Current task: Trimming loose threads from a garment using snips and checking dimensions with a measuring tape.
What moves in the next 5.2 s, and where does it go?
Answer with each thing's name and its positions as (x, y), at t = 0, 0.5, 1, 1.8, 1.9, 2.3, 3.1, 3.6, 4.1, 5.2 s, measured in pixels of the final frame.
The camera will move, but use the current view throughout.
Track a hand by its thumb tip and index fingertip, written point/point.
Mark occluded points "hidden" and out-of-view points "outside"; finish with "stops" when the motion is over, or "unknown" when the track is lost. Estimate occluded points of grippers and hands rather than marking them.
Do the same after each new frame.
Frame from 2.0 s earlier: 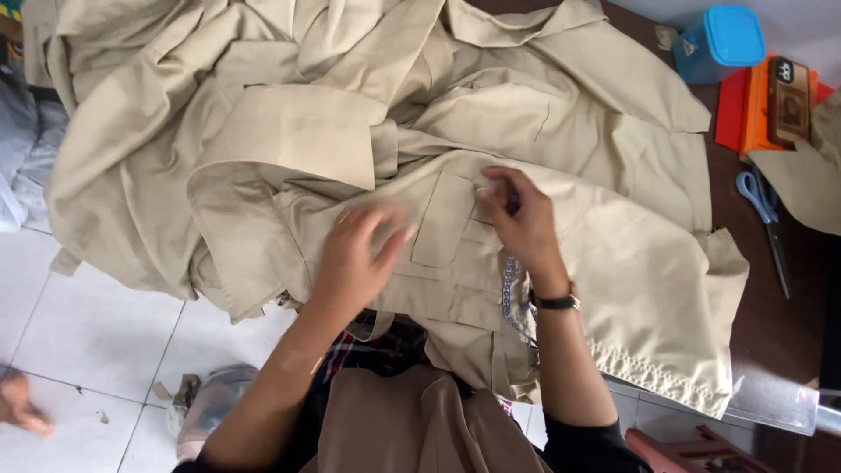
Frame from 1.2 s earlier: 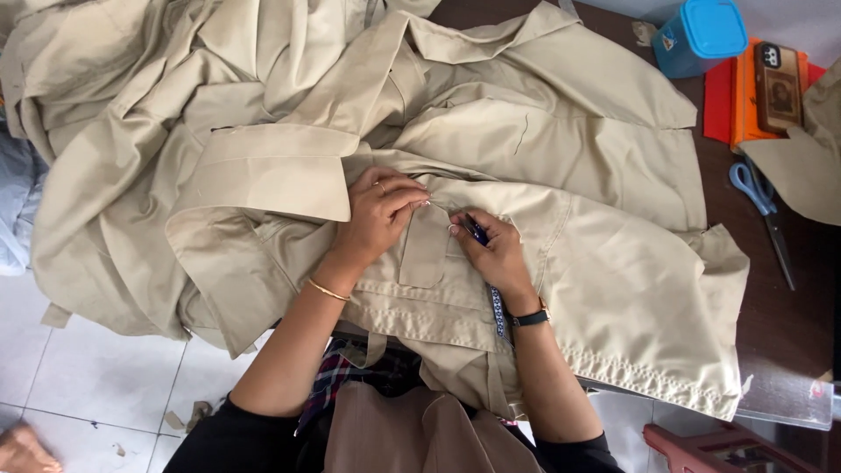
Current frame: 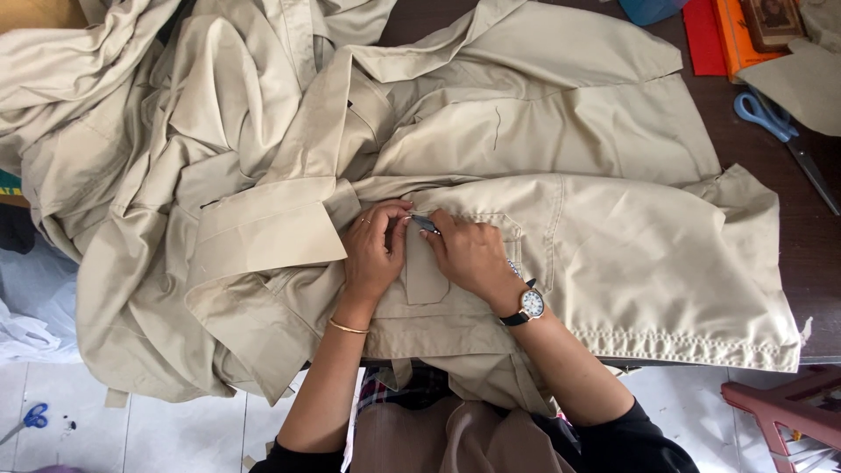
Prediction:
dark thread snips with patterned lanyard: (428, 226) (483, 239) (469, 236) (466, 254) (465, 254) (459, 265) (449, 266) (437, 256) (449, 251) (452, 267)
beige shirt with flap pockets: (499, 204) (497, 205) (497, 205) (493, 210) (494, 210) (494, 208) (484, 212) stops
left hand: (408, 214)/(406, 217) (376, 244)/(386, 249) (417, 336)/(420, 319) (458, 277)/(415, 239) (457, 277)/(415, 237) (422, 272)/(420, 273) (405, 252)/(400, 241) (414, 257)/(412, 253) (416, 258)/(416, 256) (381, 256)/(373, 245)
right hand: (428, 234)/(437, 230) (465, 240)/(471, 232) (453, 238)/(448, 237) (442, 253)/(434, 248) (443, 254)/(434, 247) (438, 265)/(425, 251) (429, 268)/(419, 248) (430, 261)/(439, 256) (444, 246)/(440, 247) (434, 273)/(434, 257)

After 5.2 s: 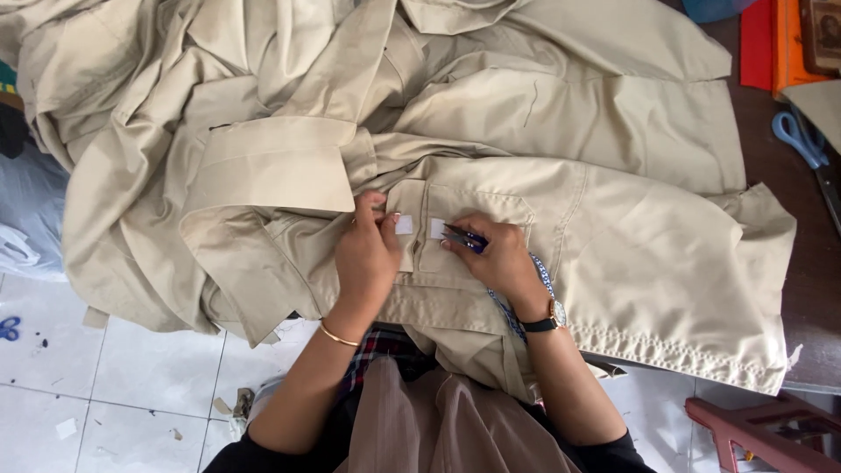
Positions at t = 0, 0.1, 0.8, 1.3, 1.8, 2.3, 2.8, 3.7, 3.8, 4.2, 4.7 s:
dark thread snips with patterned lanyard: (464, 238) (463, 239) (469, 240) (470, 240) (470, 240) (463, 241) (454, 233) (480, 216) (478, 218) (477, 220) (469, 228)
left hand: (392, 216)/(385, 204) (392, 220)/(400, 208) (439, 219)/(424, 222) (422, 219)/(414, 223) (428, 216)/(423, 219) (423, 218)/(420, 221) (428, 223)/(423, 226) (407, 363)/(424, 340) (445, 287)/(446, 266) (427, 233)/(423, 235) (430, 231)/(423, 231)
right hand: (445, 242)/(448, 225) (446, 242)/(448, 227) (453, 242)/(453, 228) (454, 240)/(455, 229) (456, 239)/(457, 228) (450, 242)/(458, 229) (448, 239)/(457, 234) (474, 219)/(471, 220) (472, 218)/(471, 222) (465, 223)/(470, 225) (457, 230)/(470, 229)

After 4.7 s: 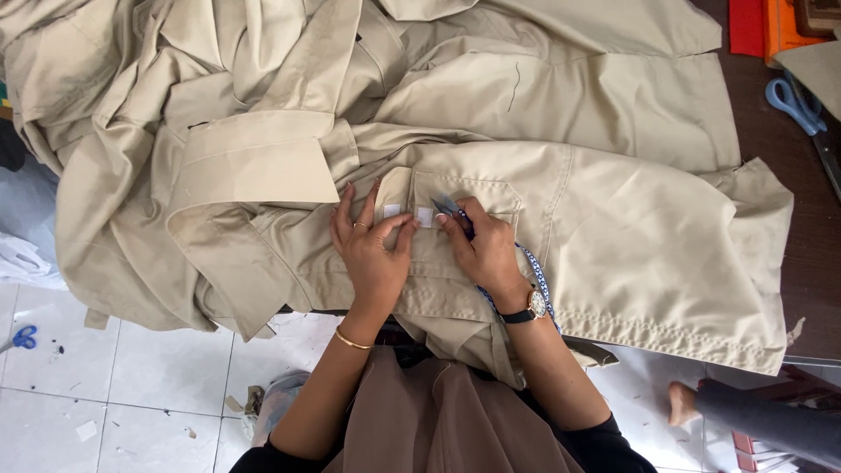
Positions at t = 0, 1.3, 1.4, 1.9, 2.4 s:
dark thread snips with patterned lanyard: (453, 214) (485, 203) (482, 204) (614, 212) (644, 408)
beige shirt with flap pockets: (497, 168) (446, 170) (445, 169) (469, 170) (476, 189)
left hand: (415, 219)/(409, 219) (206, 223)/(241, 212) (146, 201)/(200, 206) outside (372, 253)/(356, 201)
right hand: (442, 216)/(455, 215) (474, 199)/(465, 230) (471, 201)/(465, 232) (595, 200)/(597, 204) (611, 414)/(596, 400)

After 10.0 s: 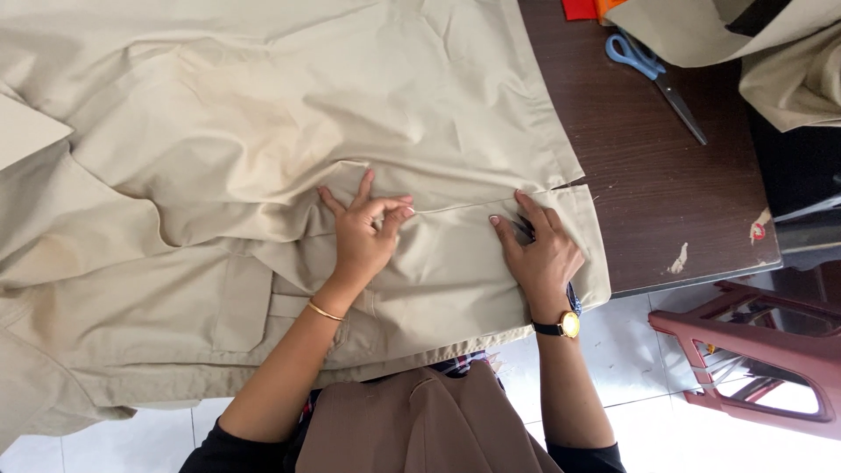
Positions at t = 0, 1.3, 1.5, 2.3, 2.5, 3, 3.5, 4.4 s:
dark thread snips with patterned lanyard: (523, 229) (442, 221) (442, 223) (205, 225) (226, 183) (228, 191) (229, 200) (199, 246)
beige shirt with flap pockets: (276, 177) (261, 174) (271, 181) (254, 206) (268, 201) (245, 200) stops
left hand: (414, 210)/(410, 212) (269, 411)/(271, 403) (237, 318)/(223, 293) (263, 361)/(269, 315) (195, 312)/(193, 287) (152, 233)/(146, 224) (152, 232)/(154, 238) (140, 232)/(155, 234)
right hand: (493, 218)/(517, 194) (421, 219)/(426, 189) (420, 220)/(424, 192) (195, 232)/(190, 221) (206, 205)/(208, 199) (202, 209)/(205, 212) (201, 215)/(204, 215) (179, 257)/(189, 238)

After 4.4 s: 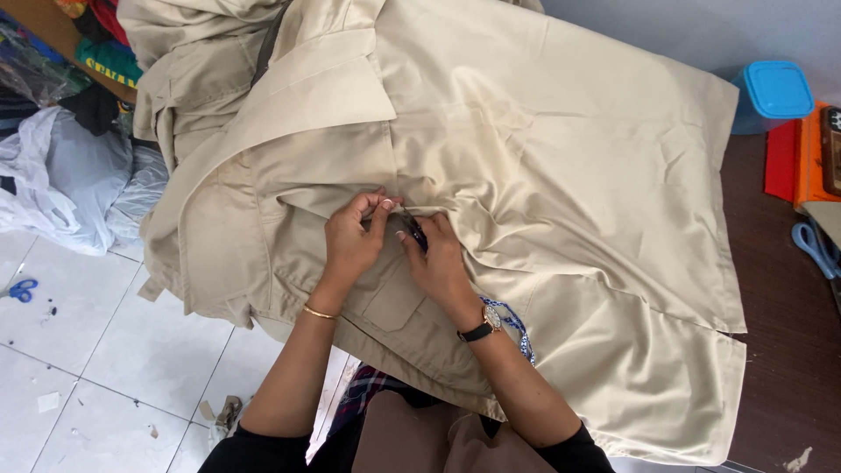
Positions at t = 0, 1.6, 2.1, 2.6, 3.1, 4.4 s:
dark thread snips with patterned lanyard: (415, 231) (739, 405) (721, 345) (721, 341) (725, 347) (718, 367)
beige shirt with flap pockets: (467, 217) (564, 201) (587, 217) (578, 215) (601, 223) (606, 224)
right hand: (400, 232)/(409, 221) (717, 387)/(721, 379) (710, 335)/(724, 324) (719, 332)/(720, 327) (713, 337)/(711, 345) (710, 362)/(717, 364)

